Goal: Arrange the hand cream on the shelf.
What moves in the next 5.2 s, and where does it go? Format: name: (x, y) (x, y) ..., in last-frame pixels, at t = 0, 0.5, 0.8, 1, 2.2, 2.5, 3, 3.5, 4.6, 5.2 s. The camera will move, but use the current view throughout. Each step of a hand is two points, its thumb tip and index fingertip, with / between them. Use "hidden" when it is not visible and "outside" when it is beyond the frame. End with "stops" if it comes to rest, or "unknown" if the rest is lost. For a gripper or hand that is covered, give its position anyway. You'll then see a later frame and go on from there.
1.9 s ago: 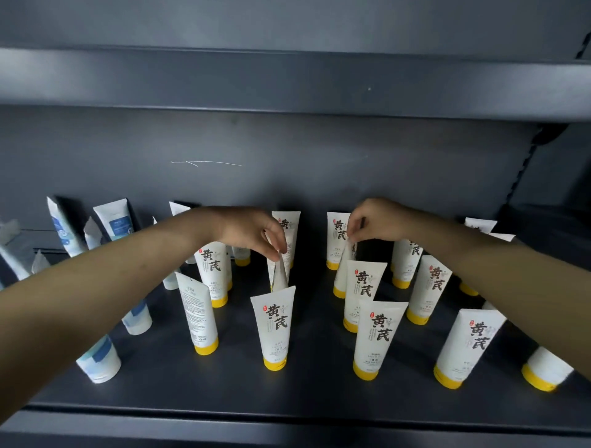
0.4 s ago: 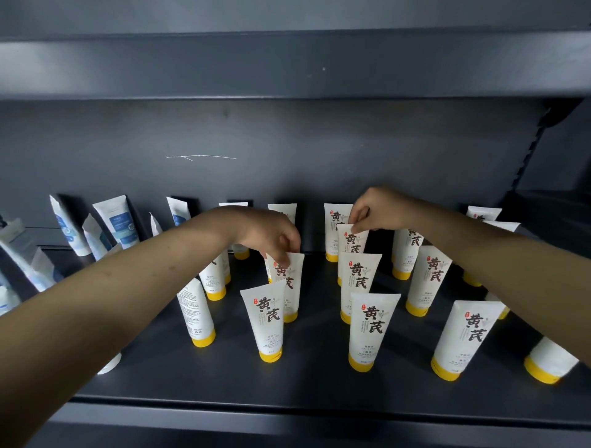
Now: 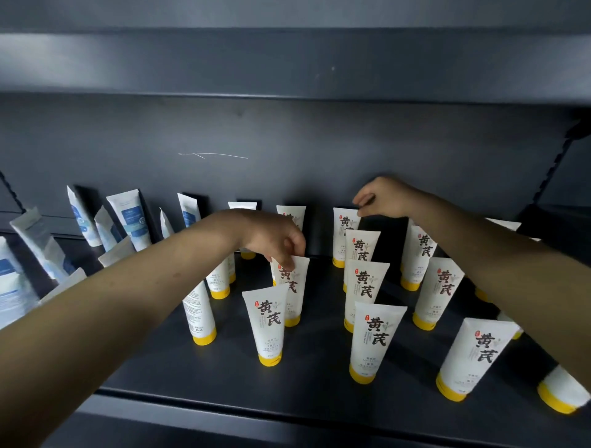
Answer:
white tube with yellow cap: (344, 235) (354, 228) (351, 230) (352, 229) (342, 239) stops
white tube with yellow cap: (268, 325) (268, 325) (268, 325) (268, 325) (270, 327) (270, 323) (279, 325) (280, 332) stops
white tube with yellow cap: (269, 254) (269, 254) (269, 254) (269, 254) (269, 254) (269, 254) (269, 254) (269, 254) (269, 255) (284, 251)
left hand: (296, 268)/(297, 265) (295, 266)/(296, 263) (295, 266)/(297, 264) (296, 267)/(298, 263) (272, 309)/(274, 296) (259, 303)/(264, 295) (267, 302)/(274, 294) (267, 308)/(274, 298) (210, 237)/(218, 231) (216, 233)/(220, 231)
right hand: (359, 216)/(355, 202) (365, 213)/(364, 207) (362, 213)/(360, 208) (364, 215)/(361, 207) (322, 254)/(308, 237) (295, 266)/(286, 249) (298, 259)/(294, 257) (294, 260)/(290, 258) (268, 224)/(273, 225) (285, 236)/(280, 218)

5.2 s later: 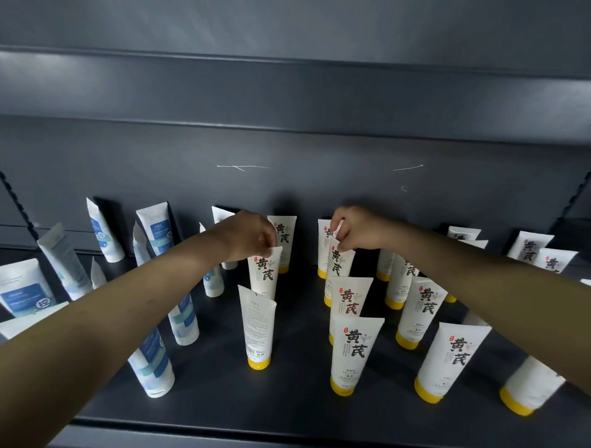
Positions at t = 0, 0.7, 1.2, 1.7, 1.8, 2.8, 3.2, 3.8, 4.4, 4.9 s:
white tube with yellow cap: (325, 247) (325, 247) (325, 247) (325, 247) (325, 247) (340, 240) (340, 238) (339, 245) stops
white tube with yellow cap: (268, 244) (268, 244) (268, 244) (268, 244) (268, 244) (268, 244) (268, 244) (268, 244) (266, 246) (257, 253)
left hand: (271, 251)/(274, 248) (268, 253)/(271, 251) (269, 254)/(272, 252) (268, 253)/(272, 251) (268, 253)/(272, 251) (269, 253)/(273, 252) (269, 252)/(273, 250) (265, 242)/(271, 236) (257, 246)/(258, 245) (254, 239)/(256, 238)
right hand: (338, 252)/(332, 234) (344, 251)/(337, 245) (345, 250)/(338, 245) (344, 228)/(338, 216) (341, 225)/(335, 211) (346, 229)/(343, 221) (353, 228)/(347, 216) (346, 227)/(338, 215) (295, 221)/(288, 205) (290, 218)/(288, 212)

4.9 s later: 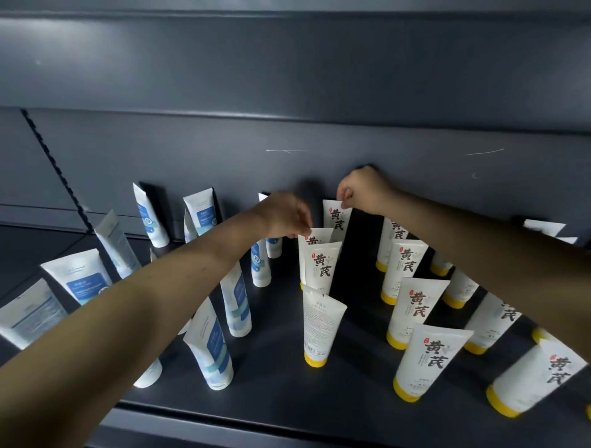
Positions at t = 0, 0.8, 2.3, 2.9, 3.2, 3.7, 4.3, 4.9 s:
white tube with yellow cap: (320, 327) (320, 327) (323, 360) (330, 362) (328, 363) (326, 355) (331, 348) (337, 346)
white tube with yellow cap: (320, 269) (320, 269) (322, 273) (335, 278) (339, 282) stops
white tube with yellow cap: (312, 247) (337, 255) (320, 268) stops
left hand: (308, 231)/(309, 230) (326, 234)/(328, 231) (326, 328)/(323, 323) (334, 341)/(367, 293) (319, 362)/(360, 311) (349, 347)/(328, 306) (343, 327)/(332, 316) (343, 324)/(336, 318)
right hand: (343, 208)/(340, 201) (363, 204)/(360, 194) (324, 258)/(319, 243) (338, 265)/(333, 254) (344, 267)/(337, 256) (341, 266)/(336, 258) (341, 270)/(335, 261) (344, 272)/(342, 266)

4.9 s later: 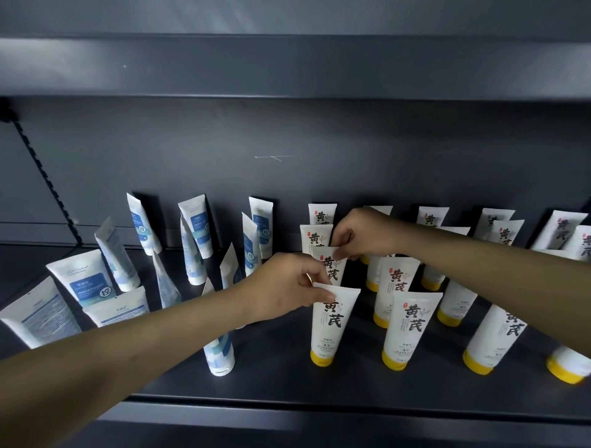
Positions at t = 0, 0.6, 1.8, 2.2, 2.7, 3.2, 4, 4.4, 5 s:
white tube with yellow cap: (314, 242) (314, 242) (314, 249) (314, 247) (325, 244) stops
left hand: (335, 296)/(328, 293) (331, 300)/(325, 294) (303, 233)/(302, 225) (309, 227)/(310, 225) (317, 225)/(316, 225) (323, 228)/(322, 226) (323, 229)/(323, 229) (322, 227)/(322, 227) (320, 225)/(319, 218)
right hand: (332, 258)/(330, 253) (333, 259)/(330, 252) (344, 212)/(338, 202) (335, 212)/(329, 203) (334, 209)/(332, 209) (335, 209)/(334, 208) (336, 211)/(334, 207) (333, 212)/(332, 208) (345, 209)/(341, 197)

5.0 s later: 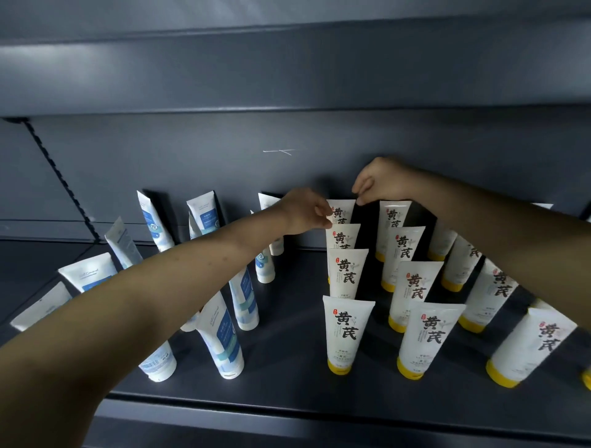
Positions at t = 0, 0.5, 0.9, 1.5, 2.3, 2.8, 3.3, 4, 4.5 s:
white tube with blue label: (264, 258) (264, 258) (264, 258) (264, 258) (254, 245) (254, 246) (265, 243) (224, 261) (224, 261)
white tube with blue label: (272, 224) (272, 224) (272, 224) (272, 224) (279, 219) (285, 219) (289, 215) (275, 213) (264, 214)
left hand: (331, 224)/(331, 216) (326, 231)/(321, 202) (342, 297)/(328, 254) (272, 266)/(268, 236) (250, 219)/(257, 210) (255, 224)/(253, 221) (271, 222)/(271, 219) (230, 224)/(235, 214) (223, 301)/(213, 303)
right hand: (359, 205)/(355, 193) (414, 234)/(399, 203) (527, 330)/(478, 263) (383, 265)/(371, 230) (276, 208)/(274, 194) (286, 204)/(283, 195) (293, 202)/(289, 195) (277, 208)/(272, 197) (233, 272)/(222, 261)

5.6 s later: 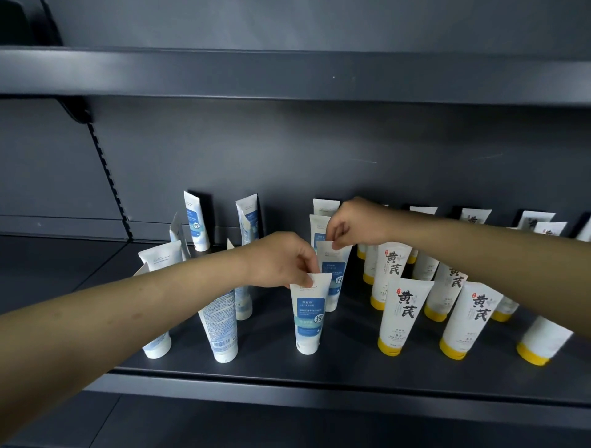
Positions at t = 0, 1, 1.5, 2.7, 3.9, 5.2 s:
white tube with blue label: (309, 312) (333, 318) (333, 316) (333, 315) (333, 315) (521, 437)
white tube with blue label: (333, 272) (335, 263) (335, 263) (336, 262) (331, 260) (540, 375)
left hand: (311, 281)/(317, 280) (336, 283)/(337, 282) (332, 285)/(335, 280) (335, 285)/(338, 281) (333, 286)/(338, 281) (419, 404)/(367, 328)
right hand: (330, 245)/(326, 241) (346, 216)/(340, 206) (335, 221)/(334, 220) (320, 238)/(323, 241) (331, 249)/(330, 243) outside/(526, 330)

